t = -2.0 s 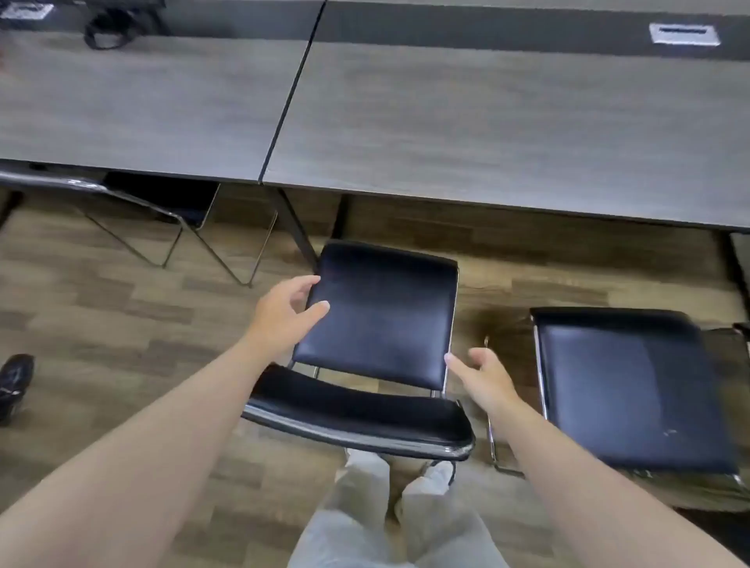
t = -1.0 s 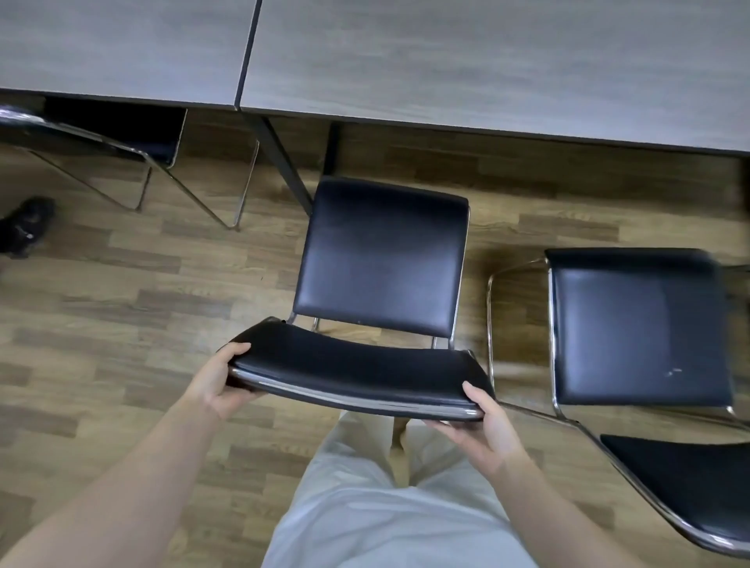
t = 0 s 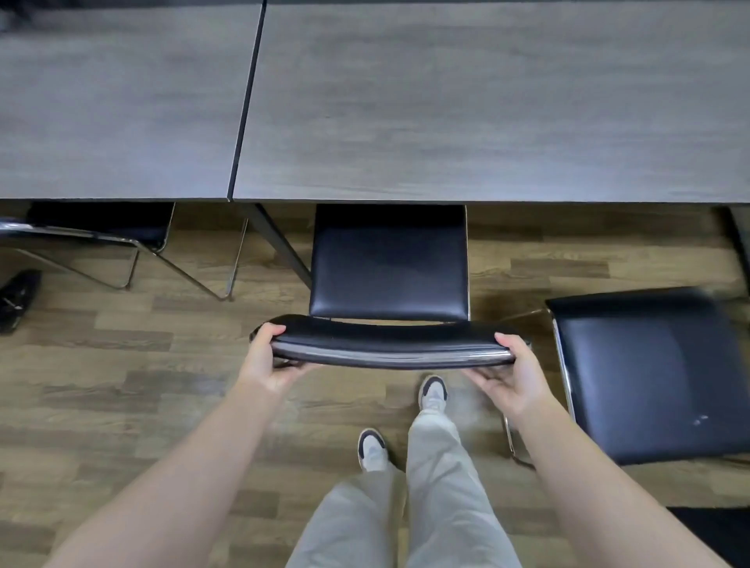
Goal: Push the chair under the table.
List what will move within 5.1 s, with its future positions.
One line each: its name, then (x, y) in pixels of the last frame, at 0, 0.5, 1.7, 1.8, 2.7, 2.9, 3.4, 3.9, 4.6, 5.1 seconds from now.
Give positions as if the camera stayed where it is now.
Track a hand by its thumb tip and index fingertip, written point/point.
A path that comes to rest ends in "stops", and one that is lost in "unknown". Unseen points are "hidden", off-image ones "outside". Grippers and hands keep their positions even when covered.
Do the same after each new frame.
black chair with chrome frame: (389, 299) (395, 247) (367, 213) stops
black chair with chrome frame: (654, 386) (654, 386) (654, 386) (654, 386) (680, 427) (679, 425) (676, 425) (648, 345) (622, 277) (607, 252)
left hand: (293, 325)/(292, 333) (308, 221)/(302, 230) (455, 309)/(434, 306) (501, 359)/(477, 354) outside outside outside (707, 425)/(679, 422) (656, 289)/(636, 292) (625, 228)/(604, 234)
right hand: (486, 336)/(487, 339) (482, 225)/(485, 230) (597, 311)/(618, 304) (660, 361)/(682, 349) outside outside outside outside outside outside

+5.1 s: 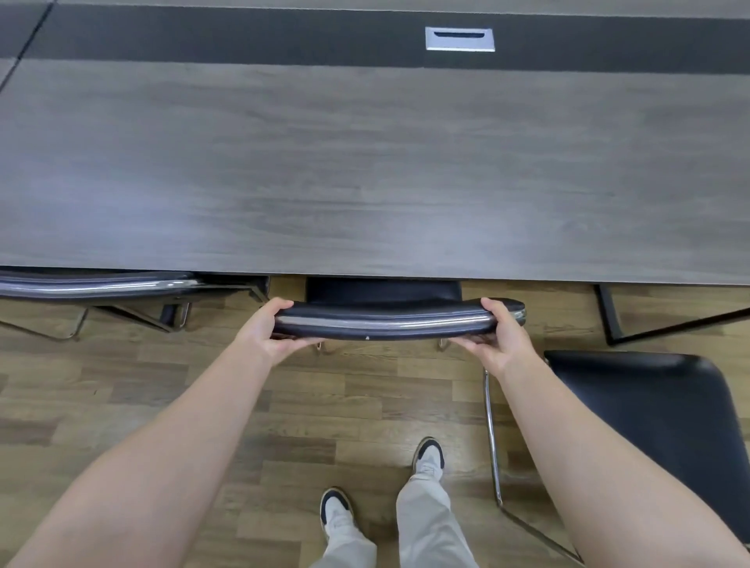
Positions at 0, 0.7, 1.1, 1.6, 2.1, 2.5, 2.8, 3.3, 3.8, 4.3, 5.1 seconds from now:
black chair with chrome frame: (393, 310) (384, 295) (430, 304) stops
black chair with chrome frame: (662, 427) (662, 427) (662, 427) (662, 427) (662, 427) (662, 427) (628, 474) (616, 473) (611, 448) (594, 393) (561, 321)
left hand: (302, 304)/(294, 308) (297, 272)/(292, 278) (323, 302)/(307, 310) (472, 478)/(456, 458) outside outside outside outside outside outside (672, 370)/(640, 367)
right hand: (474, 302)/(482, 306) (461, 276)/(467, 284) (508, 301)/(525, 314) outside outside outside outside outside outside outside outside

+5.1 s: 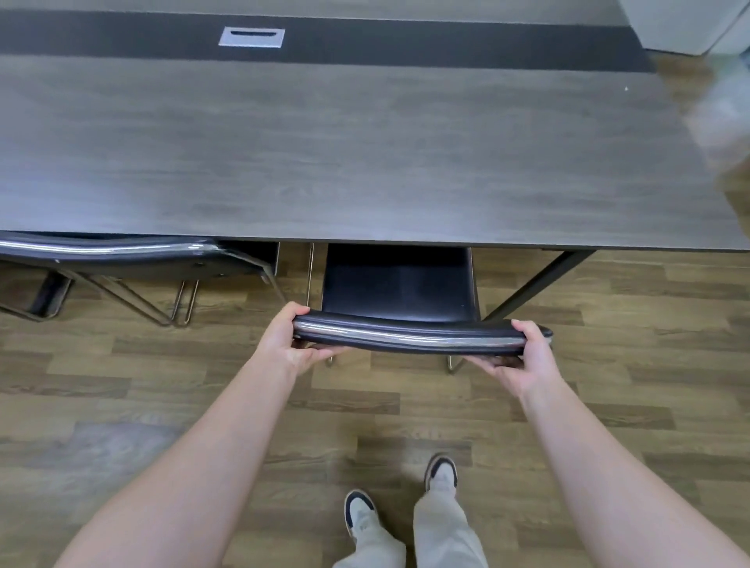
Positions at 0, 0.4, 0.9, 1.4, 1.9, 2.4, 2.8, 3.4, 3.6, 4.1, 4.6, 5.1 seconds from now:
black chair with chrome frame: (408, 307) (408, 295) (414, 296) (408, 295) (397, 271) (397, 271) (397, 271) (397, 271) (397, 271) hidden hidden hidden
left hand: (319, 310)/(314, 313) (327, 252)/(321, 259) (335, 232)/(333, 239) (337, 233)/(336, 242) (322, 209)/(309, 233) (444, 125)/(427, 62) outside outside outside outside outside outside
right hand: (501, 320)/(499, 327) (496, 261)/(494, 273) (497, 239)/(495, 248) (499, 240)/(496, 250) (530, 239)/(528, 256) outside outside outside outside outside outside outside

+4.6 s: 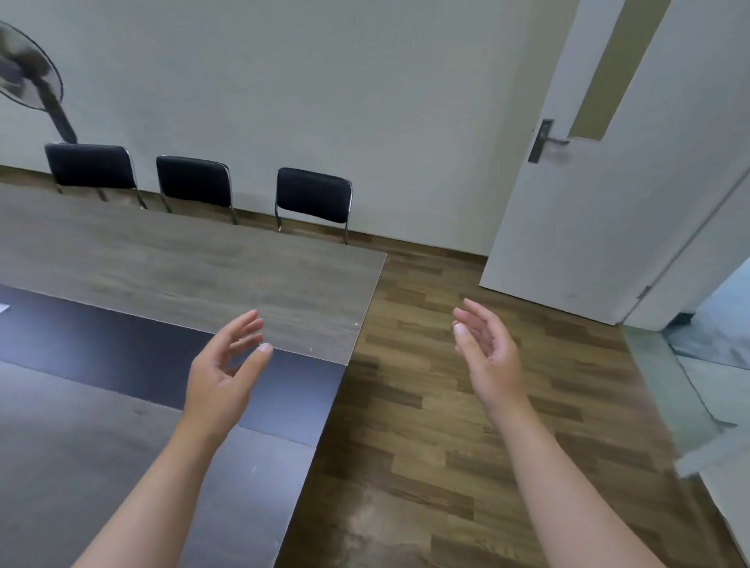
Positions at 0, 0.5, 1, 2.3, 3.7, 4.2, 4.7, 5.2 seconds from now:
black chair with chrome frame: (313, 201) (313, 201) (313, 201) (313, 201) (307, 198) (303, 198) (290, 203) (277, 215)
left hand: (268, 346)/(260, 311) (345, 254)/(332, 235) (335, 189)/(326, 178) (316, 168)/(306, 166) (342, 192)/(344, 197) (342, 186)/(340, 194) (330, 190)/(328, 195) (315, 201)/(313, 204)
right hand: (456, 328)/(463, 304) (483, 219)/(484, 206) (423, 166)/(423, 160) (328, 141)/(323, 140) (288, 176)/(290, 179) (292, 177)/(290, 181) (276, 182)/(274, 186) (256, 194)/(256, 197)

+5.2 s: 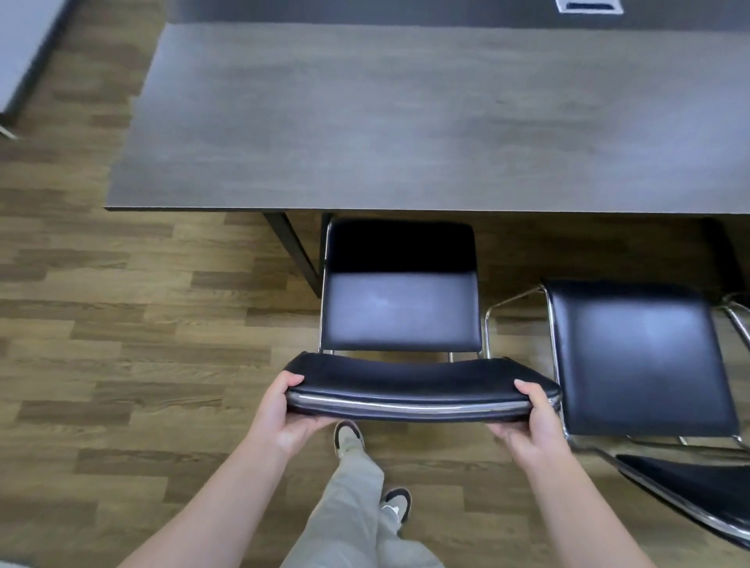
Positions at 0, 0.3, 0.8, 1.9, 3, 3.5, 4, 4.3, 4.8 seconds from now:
black chair with chrome frame: (408, 328) (402, 295) (408, 258) (409, 237) (496, 239) stops
black chair with chrome frame: (650, 386) (650, 386) (650, 386) (650, 386) (650, 386) (651, 405) (649, 402) (650, 405) (630, 368)
left hand: (312, 377)/(320, 374) (317, 320)/(324, 319) (326, 245)/(327, 248) (328, 203)/(325, 223) (715, 467)/(656, 452) outside/(748, 516) outside/(712, 496) outside/(701, 495) (745, 451)/(710, 446)
right hand: (505, 381)/(505, 382) (500, 320)/(499, 322) (494, 245)/(497, 255) (498, 202)/(497, 220) outside outside outside outside outside

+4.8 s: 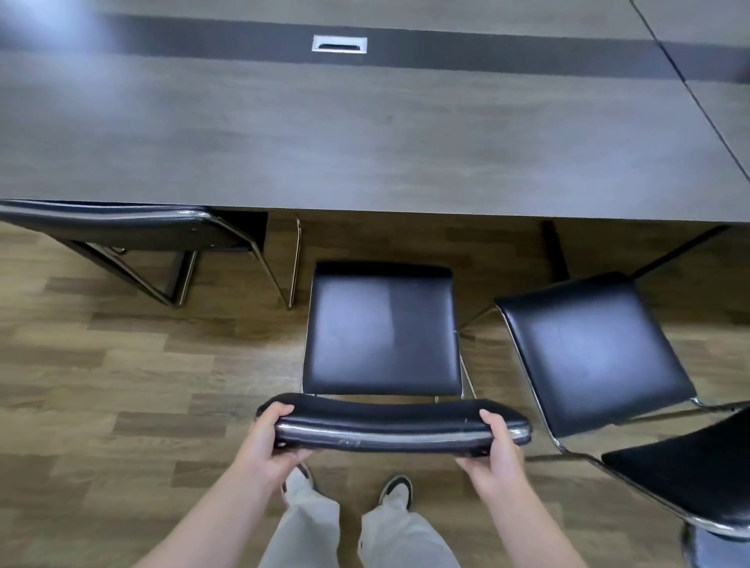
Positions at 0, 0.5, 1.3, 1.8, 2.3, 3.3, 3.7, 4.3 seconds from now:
black chair with chrome frame: (384, 363) (381, 306) (379, 253) (378, 246) (373, 241) stops
black chair with chrome frame: (627, 386) (627, 386) (627, 386) (627, 386) (627, 386) (710, 411) (698, 398) (699, 401)
left hand: (298, 409)/(296, 409) (301, 301)/(298, 305) (305, 205)/(303, 211) (304, 197)/(303, 209) (361, 293)/(351, 298) outside/(748, 532) (742, 488)/(711, 512) outside/(694, 493)
right hand: (470, 413)/(476, 418) (450, 310)/(461, 320) (432, 214)/(449, 230) (435, 207)/(449, 224) (489, 313)/(497, 315) outside outside outside

